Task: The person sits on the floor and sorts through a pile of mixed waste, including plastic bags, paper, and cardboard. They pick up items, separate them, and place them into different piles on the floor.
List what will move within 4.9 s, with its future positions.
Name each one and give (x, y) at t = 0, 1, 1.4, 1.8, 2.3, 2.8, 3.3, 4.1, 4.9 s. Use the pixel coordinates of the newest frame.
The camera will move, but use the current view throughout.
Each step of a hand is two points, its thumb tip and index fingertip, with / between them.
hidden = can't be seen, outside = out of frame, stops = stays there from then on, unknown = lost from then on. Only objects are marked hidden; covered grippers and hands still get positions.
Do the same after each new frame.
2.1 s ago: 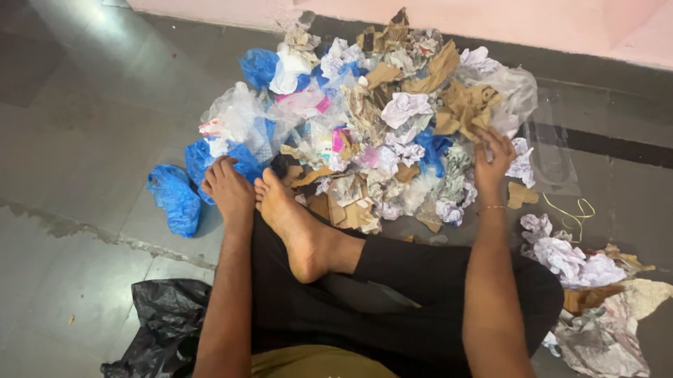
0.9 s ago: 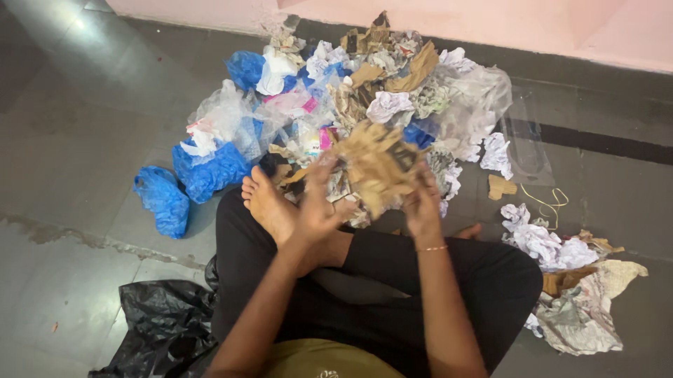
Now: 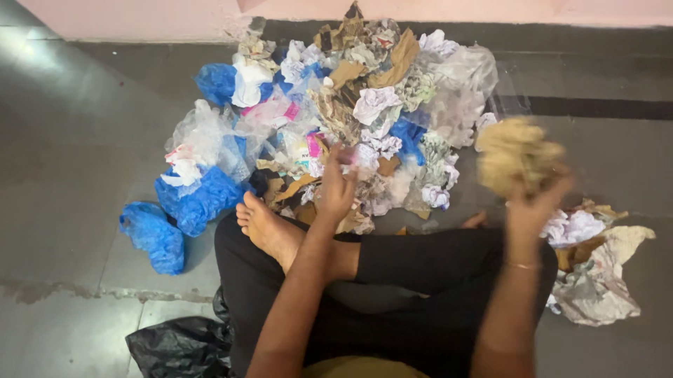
crumpled brown paper with black print: (517, 158) (567, 260) stops
crumpled white paper: hidden (451, 174) (449, 181) (463, 178) (439, 192) (396, 208) (398, 203) (421, 199) (399, 201)
crumpled newspaper sheet: (435, 160) (435, 160) (435, 160) (453, 157) (439, 160) (409, 177) (403, 174) (367, 170) (375, 188)
left hand: (356, 168)/(340, 141) (330, 160)/(334, 156) (336, 158)/(340, 155) (341, 163)/(345, 161) (375, 187)/(370, 163) (401, 224)/(404, 181) (383, 200)/(389, 175) (344, 170)/(339, 158) (406, 223)/(403, 178)
right hand: (516, 178)/(551, 166) (435, 187)/(466, 162) (442, 188)/(451, 170) (476, 172)/(487, 164) (447, 182)/(452, 168) (406, 199)/(406, 182) (412, 188)/(413, 180) (439, 184)/(438, 167) (405, 196)/(407, 179)

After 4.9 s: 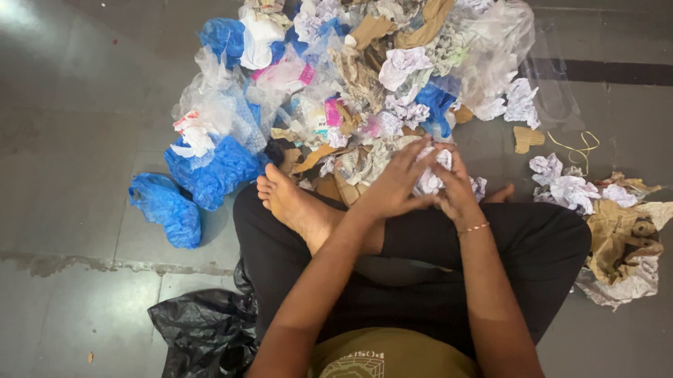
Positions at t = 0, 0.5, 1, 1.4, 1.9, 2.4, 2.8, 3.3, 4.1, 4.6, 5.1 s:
crumpled white paper: (432, 172) (429, 177) (486, 181) (658, 226) (633, 259) (641, 260) stops
crumpled newspaper sheet: (381, 158) (381, 158) (381, 158) (381, 158) (381, 158) (381, 158) (405, 149) (418, 154) (413, 168) (424, 168) (415, 177)
left hand: (439, 196)/(438, 148) (436, 187)/(435, 157) (387, 144)/(384, 124) (326, 134)/(342, 129) (323, 134)/(338, 132) (382, 148)/(364, 135) (382, 153)/(382, 138) (413, 168)/(416, 145) (412, 158)/(414, 143) (431, 174)/(431, 155) (424, 176)/(431, 160)
right hand: (432, 166)/(435, 148) (440, 159)/(415, 163) (503, 157)/(489, 165) outside/(659, 231) (588, 223)/(607, 210) (586, 191)/(632, 176) (420, 162)/(422, 137) (428, 152)/(422, 131) (410, 158)/(391, 150) (434, 153)/(410, 144) (415, 159)/(401, 149)

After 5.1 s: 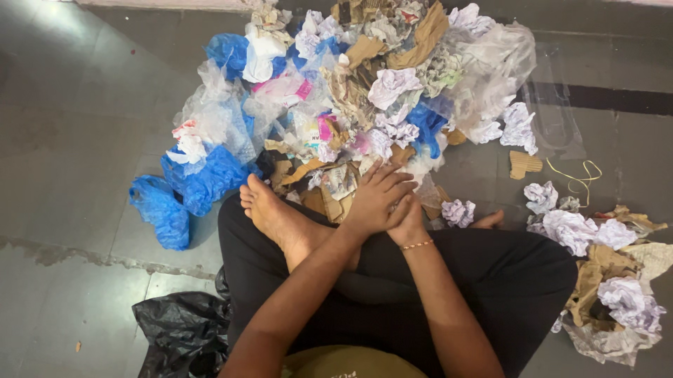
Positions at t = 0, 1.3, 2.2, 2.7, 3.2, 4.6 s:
crumpled newspaper sheet: (400, 200) (400, 200) (628, 295) (619, 287) (608, 278) (608, 278)
clear plastic pouch with white label: (477, 110) (477, 110) (477, 110) (477, 110) (472, 101) (375, 111)
left hand: (408, 199)/(416, 184) (398, 182)/(380, 151) (347, 257)/(336, 273) (364, 255)/(357, 245) (409, 148)/(411, 139) (378, 134)/(316, 95)
right hand: (407, 181)/(394, 170) (405, 179)/(402, 168) (596, 246)/(611, 240) (602, 251)/(613, 232) (452, 123)/(464, 92) (410, 122)/(422, 121)

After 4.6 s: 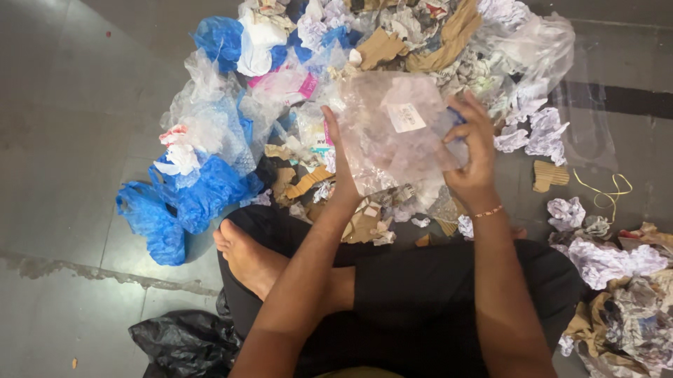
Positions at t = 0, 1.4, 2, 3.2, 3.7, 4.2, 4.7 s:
clear plastic pouch with white label: (394, 128) (417, 139) (404, 141) (408, 173) (415, 139) (408, 162) (403, 155)
left hand: (396, 153)/(326, 109) (381, 129)/(367, 148) (371, 124)/(369, 112) (389, 158)/(391, 150) (383, 136)/(387, 130) (371, 140)/(388, 137) (389, 148)/(392, 141)
right hand: (435, 141)/(449, 141) (459, 126)/(457, 139) (436, 135)/(440, 112) (432, 151)/(450, 118) (426, 141)/(427, 124) (432, 160)/(439, 165) (433, 150)/(445, 126)

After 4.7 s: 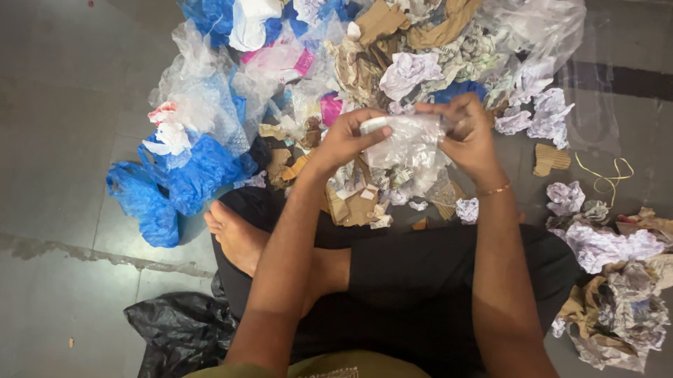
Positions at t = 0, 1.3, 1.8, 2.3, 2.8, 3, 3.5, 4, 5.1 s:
clear plastic pouch with white label: (404, 140) (376, 101) (380, 104) (372, 105) (385, 98) (393, 95) (394, 103) (384, 114) (216, 113)
left hand: (389, 133)/(393, 125) (375, 116)/(368, 107) (373, 110)/(366, 99) (368, 106)/(362, 98) (382, 120)/(374, 90) (381, 124)/(383, 90) (390, 116)/(381, 91) (378, 117)/(377, 104) (239, 129)/(224, 112)
right hand: (435, 134)/(448, 110) (396, 129)/(396, 110) (399, 125)/(391, 127) (390, 134)/(385, 139) (388, 137)/(385, 121) (389, 139)/(385, 123) (409, 115)/(408, 105) (422, 104)/(413, 98) (458, 85)/(444, 85)

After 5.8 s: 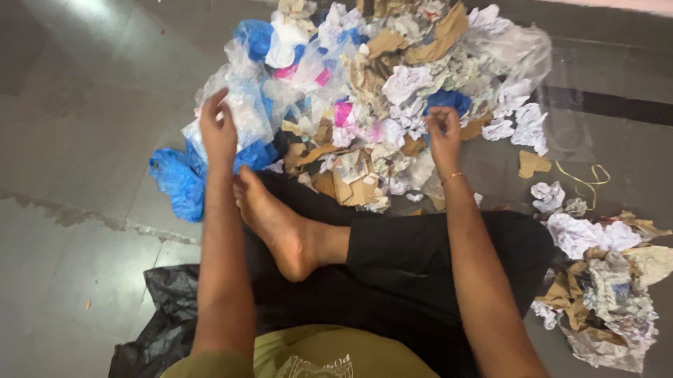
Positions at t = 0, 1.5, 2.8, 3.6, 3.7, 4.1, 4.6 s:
yellowish paper scrap: (294, 128) (294, 128) (313, 132) (372, 135) (375, 137) (385, 144) (391, 141)
left hand: (227, 106)/(225, 92) (374, 150)/(370, 146) (324, 128)/(322, 126) (367, 135)/(366, 129) (368, 136)/(368, 130) (372, 145)/(374, 137) (373, 146)/(374, 138)
right hand: (427, 117)/(431, 113) (413, 163)/(439, 148) (443, 145)/(469, 148) (384, 153)/(389, 137) (386, 152)/(388, 140) (402, 140)/(401, 135) (409, 140)/(411, 121)

